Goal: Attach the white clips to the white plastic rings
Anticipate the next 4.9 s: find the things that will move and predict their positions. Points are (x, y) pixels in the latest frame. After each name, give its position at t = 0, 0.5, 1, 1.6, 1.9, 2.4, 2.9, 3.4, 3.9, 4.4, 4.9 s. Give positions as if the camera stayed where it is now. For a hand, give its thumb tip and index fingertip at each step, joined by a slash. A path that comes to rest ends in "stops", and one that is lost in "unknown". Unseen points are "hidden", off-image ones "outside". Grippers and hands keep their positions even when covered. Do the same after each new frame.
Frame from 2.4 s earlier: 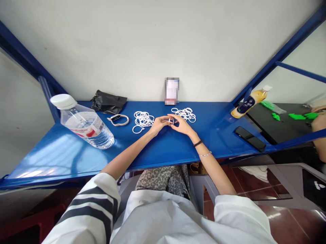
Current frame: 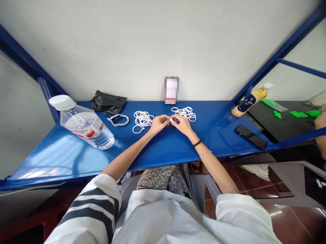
left hand: (171, 121)/(172, 120) (173, 122)/(173, 114) (175, 124)/(171, 112) (173, 121)/(170, 114) (176, 123)/(169, 118) (176, 124)/(167, 120) (177, 125)/(166, 121) (176, 125)/(168, 121) (173, 125)/(169, 120) (170, 122)/(170, 116) (171, 117)/(168, 119)
right hand: (171, 119)/(170, 119) (174, 115)/(171, 116) (173, 115)/(169, 115) (174, 115)/(172, 113) (174, 115)/(173, 114) (174, 116)/(172, 114) (175, 115)/(172, 115) (175, 116)/(173, 115) (175, 113)/(172, 114) stops

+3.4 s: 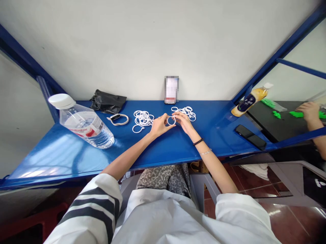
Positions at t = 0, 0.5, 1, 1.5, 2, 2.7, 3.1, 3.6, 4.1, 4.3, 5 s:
left hand: (176, 125)/(168, 121) (173, 124)/(169, 120) (170, 122)/(170, 116) (171, 116)/(168, 119) (172, 119)/(168, 119) (171, 119)/(169, 108) (171, 120)/(169, 111) (173, 120)/(170, 115) (173, 117)/(171, 120) (171, 115)/(171, 121) (167, 110)/(172, 122)

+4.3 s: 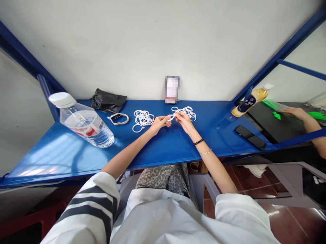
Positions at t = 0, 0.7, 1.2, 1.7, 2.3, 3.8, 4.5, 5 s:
left hand: (172, 114)/(171, 121) (167, 109)/(172, 122) (175, 122)/(172, 113) (176, 122)/(172, 113) (175, 122)/(169, 114) (174, 119)/(170, 111) (174, 120)/(169, 113) (174, 121)/(169, 114)

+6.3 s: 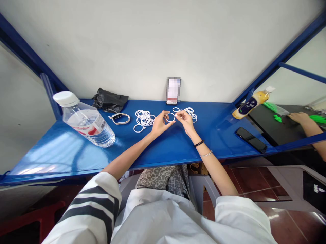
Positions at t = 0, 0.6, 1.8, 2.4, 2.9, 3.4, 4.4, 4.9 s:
left hand: (175, 121)/(170, 114) (175, 122)/(170, 114) (173, 117)/(171, 118) (174, 118)/(171, 122) (173, 116)/(169, 120) (169, 115)/(169, 116) (173, 117)/(170, 113) (173, 120)/(171, 111)

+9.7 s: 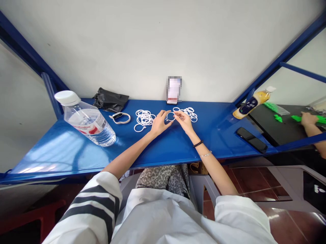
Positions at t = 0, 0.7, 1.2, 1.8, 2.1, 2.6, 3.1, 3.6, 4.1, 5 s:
left hand: (172, 121)/(171, 112) (168, 117)/(169, 116) (169, 117)/(170, 119) (169, 117)/(170, 117) (168, 116)/(170, 115) (170, 117)/(171, 112) (171, 117)/(171, 120) (171, 116)/(169, 120) stops
right hand: (175, 115)/(173, 113) (176, 114)/(175, 111) (177, 112)/(174, 114) (177, 113)/(177, 118) (175, 114)/(176, 118) (176, 113)/(176, 117) (171, 120)/(171, 122) (177, 115)/(176, 113) (173, 116)/(172, 119) (174, 115)/(172, 113)

